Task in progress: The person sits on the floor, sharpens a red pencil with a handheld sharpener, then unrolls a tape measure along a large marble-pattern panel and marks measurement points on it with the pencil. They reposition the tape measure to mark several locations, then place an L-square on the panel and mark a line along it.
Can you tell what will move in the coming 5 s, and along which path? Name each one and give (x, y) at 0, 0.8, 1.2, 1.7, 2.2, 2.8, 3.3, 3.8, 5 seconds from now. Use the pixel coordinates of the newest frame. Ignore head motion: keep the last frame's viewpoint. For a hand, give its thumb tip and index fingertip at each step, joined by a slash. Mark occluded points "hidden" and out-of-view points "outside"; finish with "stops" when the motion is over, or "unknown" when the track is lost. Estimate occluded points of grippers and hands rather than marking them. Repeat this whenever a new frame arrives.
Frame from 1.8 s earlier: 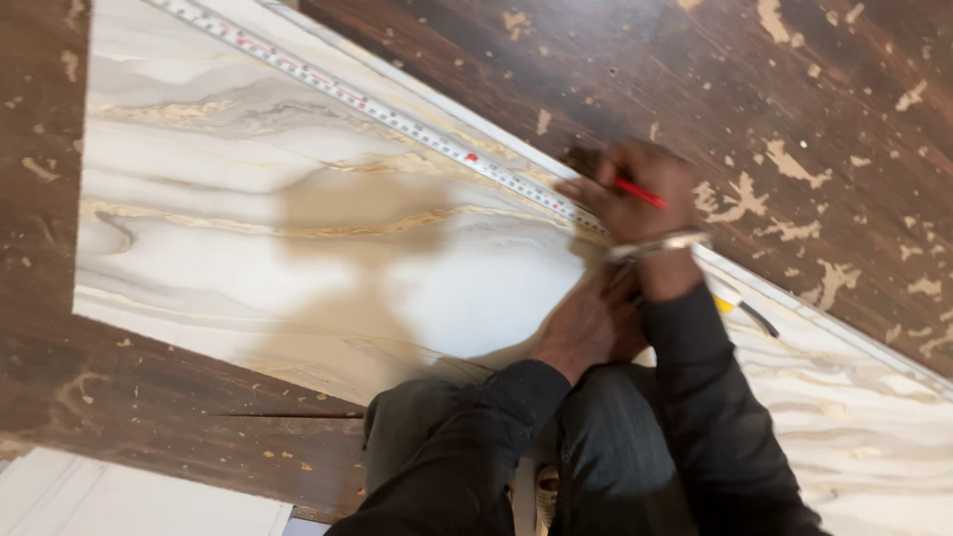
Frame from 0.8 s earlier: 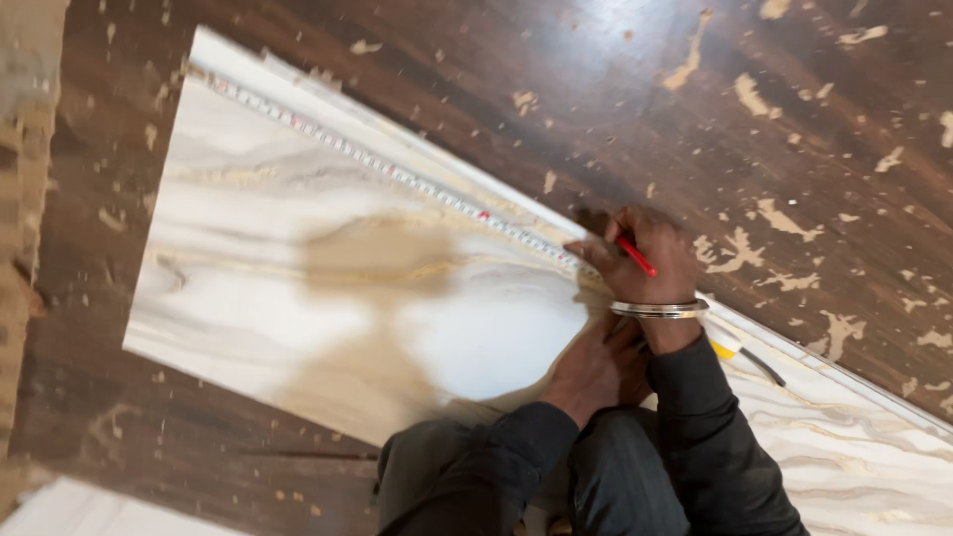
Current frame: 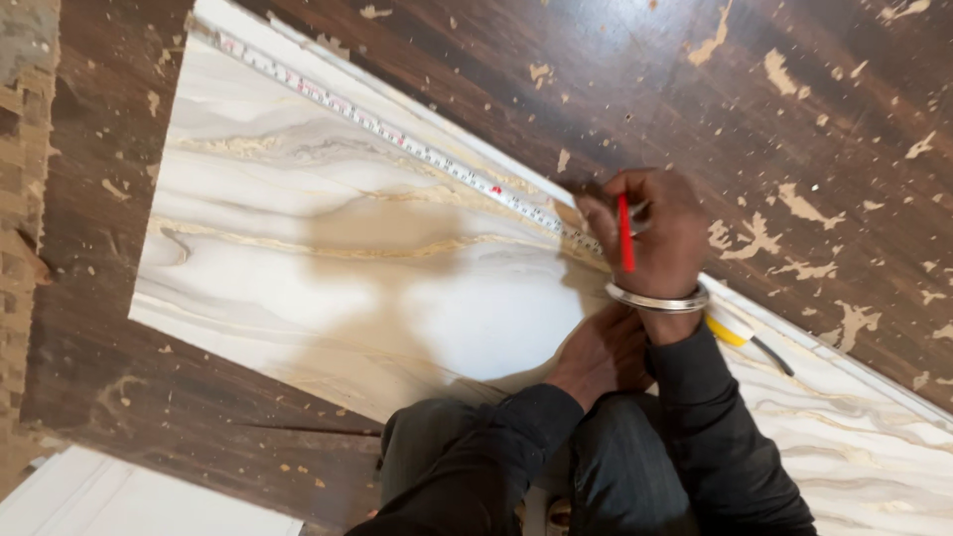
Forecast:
red pencil: (625, 231) (610, 246) (607, 243) (608, 236) (609, 230) (574, 236) (613, 218) (602, 223) (636, 244)
left hand: (653, 353)/(652, 344) (667, 365)/(670, 348) (673, 371)/(672, 354) (662, 360)/(662, 330) (645, 347)/(645, 332) (657, 328)/(662, 296) (655, 322)/(653, 311) (664, 324)/(667, 304) (662, 346)/(663, 332)
right hand: (590, 203)/(620, 194) (586, 223)/(578, 207) (582, 221)/(576, 207) (580, 208)/(576, 200) (573, 187)/(573, 181) (541, 187)/(541, 168) (563, 184)/(572, 175) (558, 190)/(566, 187) (595, 197)/(598, 189)

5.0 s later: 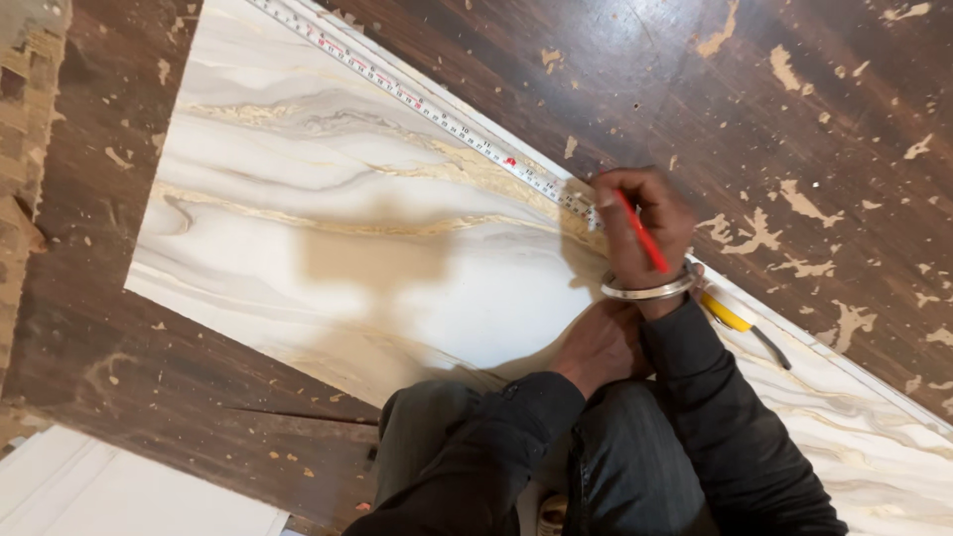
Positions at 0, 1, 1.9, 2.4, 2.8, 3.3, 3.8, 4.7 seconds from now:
red pencil: (639, 229) (615, 223) (615, 223) (615, 223) (635, 220) (821, 363) (793, 448) outside
yellow tape measure: (724, 308) (734, 328) (739, 331) (738, 332) (736, 329) (724, 283) (405, 218) (360, 529)
left hand: (660, 341)/(660, 326) (658, 358)/(665, 336) (657, 358)/(661, 339) (656, 359)/(653, 348) (653, 368)/(655, 348) (686, 274)/(720, 245) (409, 219)/(395, 185) (403, 509)/(370, 486)
right hand: (600, 181)/(603, 175) (584, 202)/(582, 197) (581, 204)/(582, 197) (582, 206)/(580, 199) (599, 192)/(594, 194) (782, 292)/(780, 293) (771, 357)/(752, 363) outside

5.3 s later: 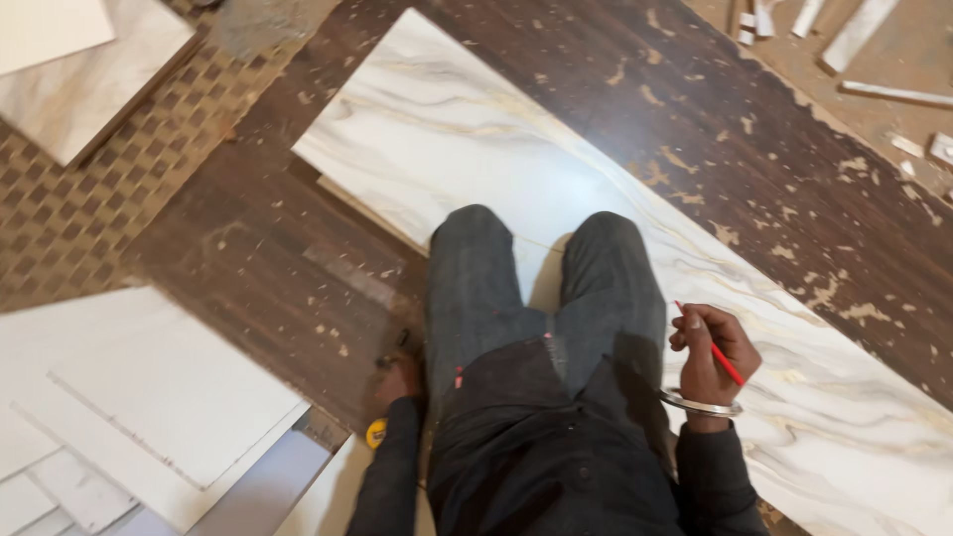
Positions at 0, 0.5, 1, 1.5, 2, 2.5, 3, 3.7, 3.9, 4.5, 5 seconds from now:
red pencil: (715, 350) (710, 338) (687, 205) (553, 143) (558, 170) (587, 162) (588, 154) (565, 149) (564, 153) (585, 153) (565, 159)
metal L-square: (380, 305) (286, 372) (399, 246) (507, 126) (500, 162) (523, 149) (514, 147) (513, 143) (514, 146) stops
left hand: (412, 357)/(401, 341) (291, 393)/(255, 378) unknown
right hand: (694, 313)/(691, 309) (691, 300)/(685, 294) (671, 170)/(667, 163) (553, 107)/(525, 104) (563, 141)/(538, 145) (604, 139)/(578, 137) (612, 126)/(589, 126) (581, 122)/(552, 135) (574, 127)/(550, 138) (586, 138)/(569, 138) (554, 149)/(551, 144)

